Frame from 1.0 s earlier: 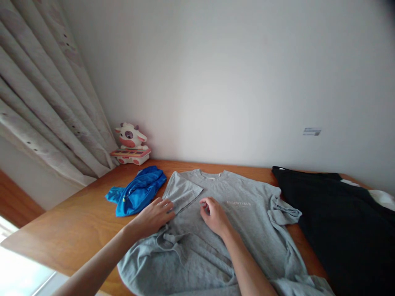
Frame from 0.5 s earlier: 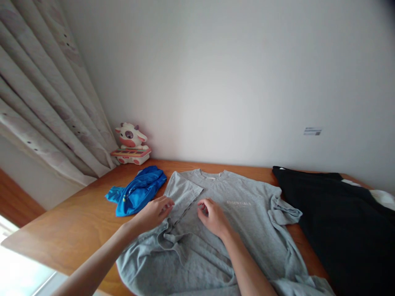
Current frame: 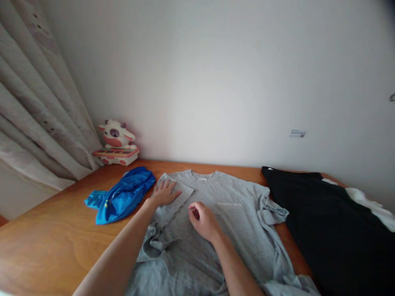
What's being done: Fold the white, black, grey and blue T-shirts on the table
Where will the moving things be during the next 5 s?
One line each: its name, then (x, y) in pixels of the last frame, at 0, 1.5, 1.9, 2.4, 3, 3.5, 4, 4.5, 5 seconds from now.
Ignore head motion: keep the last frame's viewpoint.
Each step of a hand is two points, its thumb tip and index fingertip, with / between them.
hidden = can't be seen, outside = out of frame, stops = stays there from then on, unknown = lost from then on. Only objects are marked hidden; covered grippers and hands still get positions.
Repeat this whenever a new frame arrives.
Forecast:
left hand: (180, 191)/(174, 182) (191, 192)/(193, 186) (200, 197)/(203, 189) (208, 214)/(214, 203) (220, 209)/(215, 194) (220, 209)/(214, 194) (220, 208)/(214, 195) (218, 205)/(218, 195) (222, 198)/(219, 190)
right hand: (191, 212)/(188, 210) (196, 207)/(193, 204) (205, 197)/(203, 192) (210, 195)/(210, 189) (232, 197)/(233, 194) (276, 200)/(277, 204) (286, 206)/(293, 209) (282, 199)/(283, 201) (259, 237)/(251, 213)

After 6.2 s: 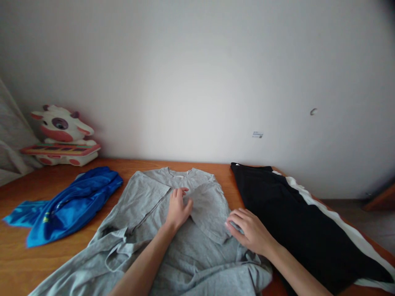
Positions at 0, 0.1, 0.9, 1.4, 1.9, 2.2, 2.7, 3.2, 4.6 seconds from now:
grey T-shirt: (181, 226) (181, 226) (180, 219) (179, 222) (179, 222) (179, 222) (177, 213) (179, 215) (183, 220)
left hand: (190, 199)/(191, 193) (199, 206)/(200, 200) (219, 241)/(227, 240) (201, 208)/(204, 201) (188, 200)/(187, 194) (196, 190)/(192, 184) (216, 175)/(213, 176) (208, 180)/(203, 181) (220, 199)/(217, 191)
right hand: (228, 223)/(229, 227) (227, 209)/(224, 212) (216, 176)/(214, 176) (221, 180)/(221, 176) (219, 194)/(218, 193) (224, 191)/(221, 191) (214, 195)/(213, 204) (218, 195)/(217, 192) (236, 190)/(229, 191)

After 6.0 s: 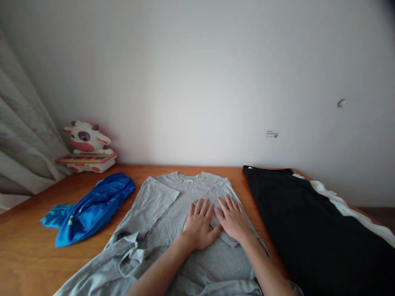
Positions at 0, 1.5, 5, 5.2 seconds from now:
grey T-shirt: (189, 228) (189, 228) (197, 238) (196, 241)
right hand: (216, 210)/(219, 198) (230, 232)/(228, 222) unknown

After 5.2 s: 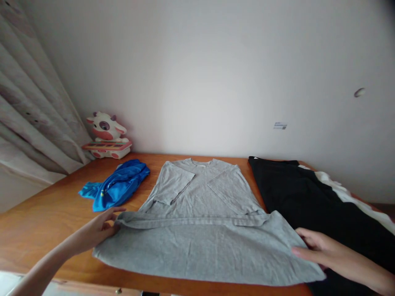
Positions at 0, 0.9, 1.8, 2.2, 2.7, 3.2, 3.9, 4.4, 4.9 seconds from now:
left hand: (121, 225)/(126, 211) (130, 210)/(123, 217) (129, 232)/(133, 225) (153, 221)/(149, 218) (112, 223)/(123, 219) (172, 226)/(169, 225) (176, 230)/(173, 231) (165, 237)/(175, 240) (174, 227)/(175, 232)
right hand: (292, 247)/(289, 246) (278, 218)/(294, 229) (287, 253)/(291, 250) (258, 237)/(255, 237) (269, 236)/(265, 241) (254, 241)/(249, 243) (248, 249)/(242, 246) (249, 248)/(236, 239) (244, 240)/(239, 243)

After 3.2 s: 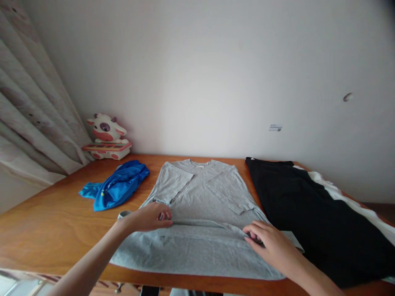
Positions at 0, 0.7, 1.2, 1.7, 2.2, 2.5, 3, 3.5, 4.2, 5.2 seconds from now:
left hand: (172, 223)/(169, 223) (176, 226)/(173, 228) (165, 234)/(174, 236) (174, 224)/(175, 229) (174, 226)/(180, 227) (176, 220)/(181, 221) (172, 219)/(180, 219) (179, 237)/(180, 231) (179, 213)/(175, 215) (138, 212)/(129, 216)
right hand: (250, 237)/(246, 238) (244, 243)/(239, 241) (245, 243)/(233, 234) (240, 235)/(236, 238) (239, 238)/(229, 234) (240, 227)/(230, 225) (238, 223)/(235, 225) (240, 233)/(242, 240) (240, 219)/(239, 224) (251, 231)/(252, 232)

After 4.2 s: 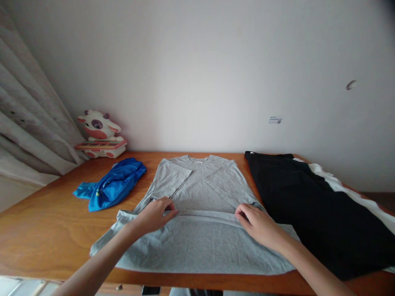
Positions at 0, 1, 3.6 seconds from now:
left hand: (176, 211)/(172, 213) (133, 212)/(124, 216) (125, 245)/(136, 245)
right hand: (239, 215)/(238, 220) (251, 226)/(252, 228) (258, 253)/(248, 253)

